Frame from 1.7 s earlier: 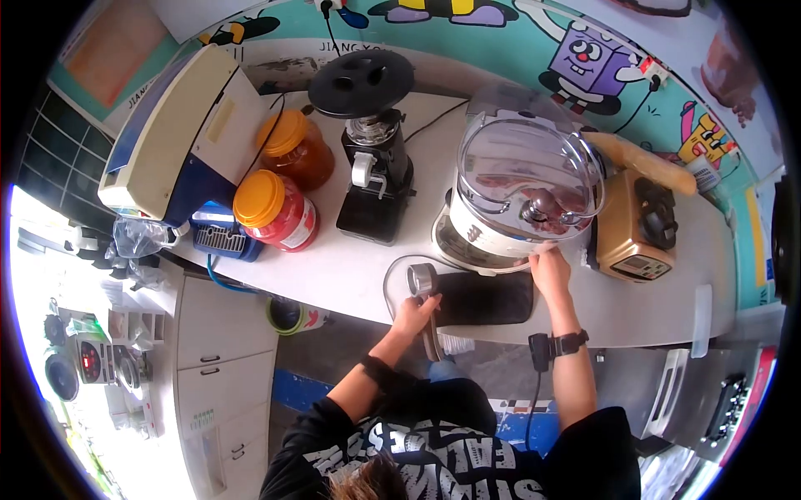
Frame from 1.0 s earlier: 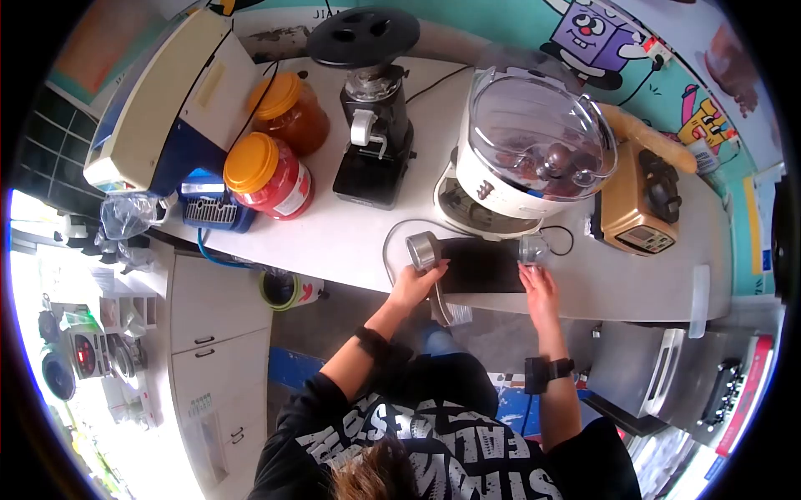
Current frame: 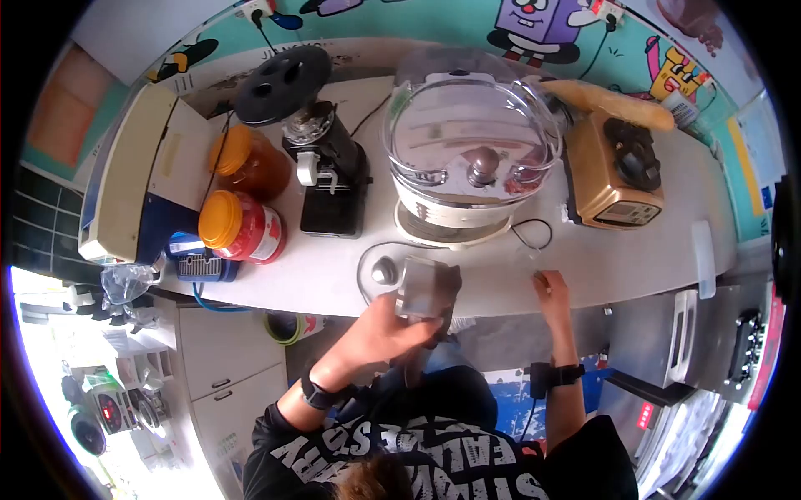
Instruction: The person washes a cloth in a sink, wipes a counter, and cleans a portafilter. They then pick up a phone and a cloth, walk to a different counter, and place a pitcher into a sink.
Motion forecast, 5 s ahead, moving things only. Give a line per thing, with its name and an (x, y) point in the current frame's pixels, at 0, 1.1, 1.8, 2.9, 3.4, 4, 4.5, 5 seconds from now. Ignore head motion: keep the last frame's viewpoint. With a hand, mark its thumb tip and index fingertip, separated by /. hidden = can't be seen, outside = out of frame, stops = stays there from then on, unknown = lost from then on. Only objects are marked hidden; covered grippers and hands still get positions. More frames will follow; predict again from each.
metal portafilter with brown handle: (422, 304) (314, 330) (375, 248) (360, 264) (367, 272) (406, 283) (422, 275) (410, 277)
black cloth mat: (432, 327) (409, 328) (460, 242) (438, 225) stops
small glass cup with wooden handle: (531, 254) (531, 254) (531, 254) (515, 237) (500, 221) hidden hidden hidden
metal filter basket: (384, 270) (384, 270) (384, 270) (384, 270) (384, 270) (389, 262) stops
left hand: (433, 325)/(443, 304) (323, 369)/(345, 326) (380, 248)/(399, 240) (364, 249)/(375, 253) (377, 283)/(369, 274) (412, 294)/(391, 281) (424, 295)/(401, 273) (412, 298)/(386, 282)
right hand: (536, 281)/(539, 275) (473, 321)/(468, 312) (511, 219)/(514, 208) (504, 250)/(530, 218) (434, 265)/(441, 262) (417, 256)/(420, 271) (406, 250)/(418, 255) (407, 253)/(411, 249)

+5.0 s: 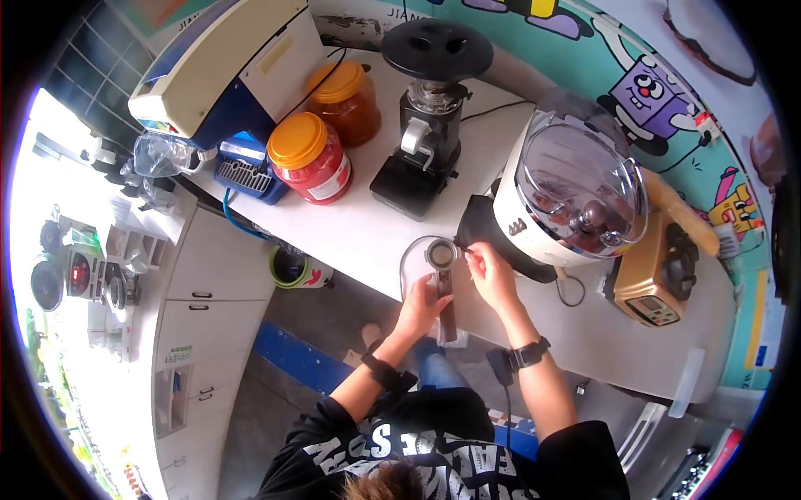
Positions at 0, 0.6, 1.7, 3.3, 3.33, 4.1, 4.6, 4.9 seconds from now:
metal portafilter with brown handle: (443, 279) (443, 302) stops
left hand: (447, 299)/(430, 275) (378, 392)/(378, 395) outside unknown
right hand: (470, 258)/(474, 256) (426, 461)/(426, 452) outside unknown

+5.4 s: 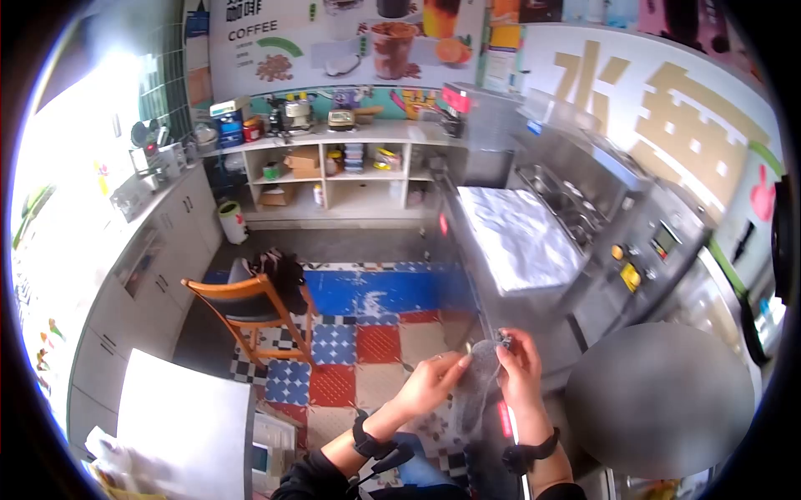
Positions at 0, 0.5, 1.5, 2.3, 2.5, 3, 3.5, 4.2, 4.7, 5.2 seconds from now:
metal portafilter with brown handle: hidden hidden (284, 135) (284, 135) (284, 135) (284, 135) (284, 135) (278, 127) (269, 124) (268, 115)
metal filter basket: hidden hidden hidden (282, 132) (282, 132) (282, 132) (282, 132) (278, 123) (270, 120) (269, 113)
gray cloth: (477, 385) (363, 222) (306, 159) (270, 145) (268, 130) (269, 129) (276, 135) stops
left hand: (464, 363)/(465, 366) (354, 200)/(351, 198) (292, 133)/(304, 132) (262, 125)/(261, 125) (254, 117)/(255, 112) (253, 118)/(255, 117) (266, 127)/(265, 124) (268, 126)/(272, 122) (255, 135)/(260, 132) (265, 124)/(267, 122)
right hand: (498, 348)/(504, 330) (352, 180)/(353, 177) (318, 128)/(313, 133) (277, 124)/(275, 126) (275, 112)/(274, 112) (277, 109)/(275, 109) (279, 120)/(280, 117) (275, 128)/(280, 127) (266, 128)/(271, 128) (267, 119)/(268, 119)

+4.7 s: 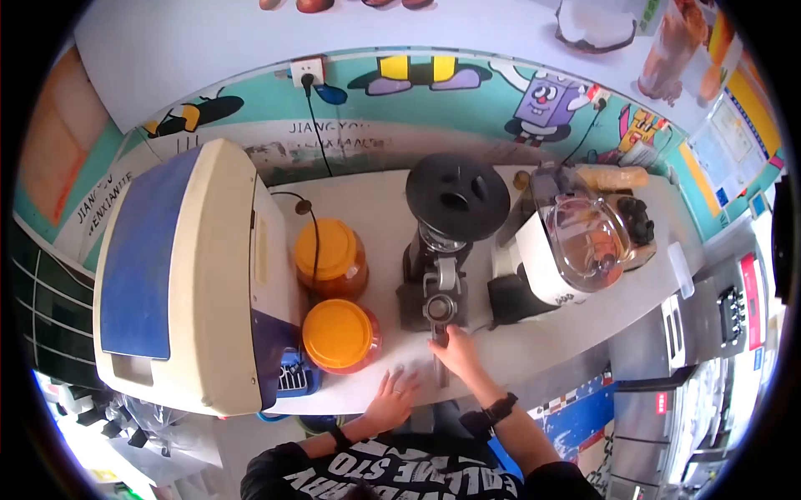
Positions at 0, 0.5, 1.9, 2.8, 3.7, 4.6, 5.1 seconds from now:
metal portafilter with brown handle: (439, 327) (468, 347) hidden hidden hidden hidden hidden
metal filter basket: (439, 307) (466, 324) hidden hidden hidden hidden hidden
left hand: (409, 405)/(420, 384) (497, 431)/(511, 426) (653, 490)/(648, 489) unknown
right hand: (428, 342)/(447, 334) (512, 419)/(509, 410) outside unknown

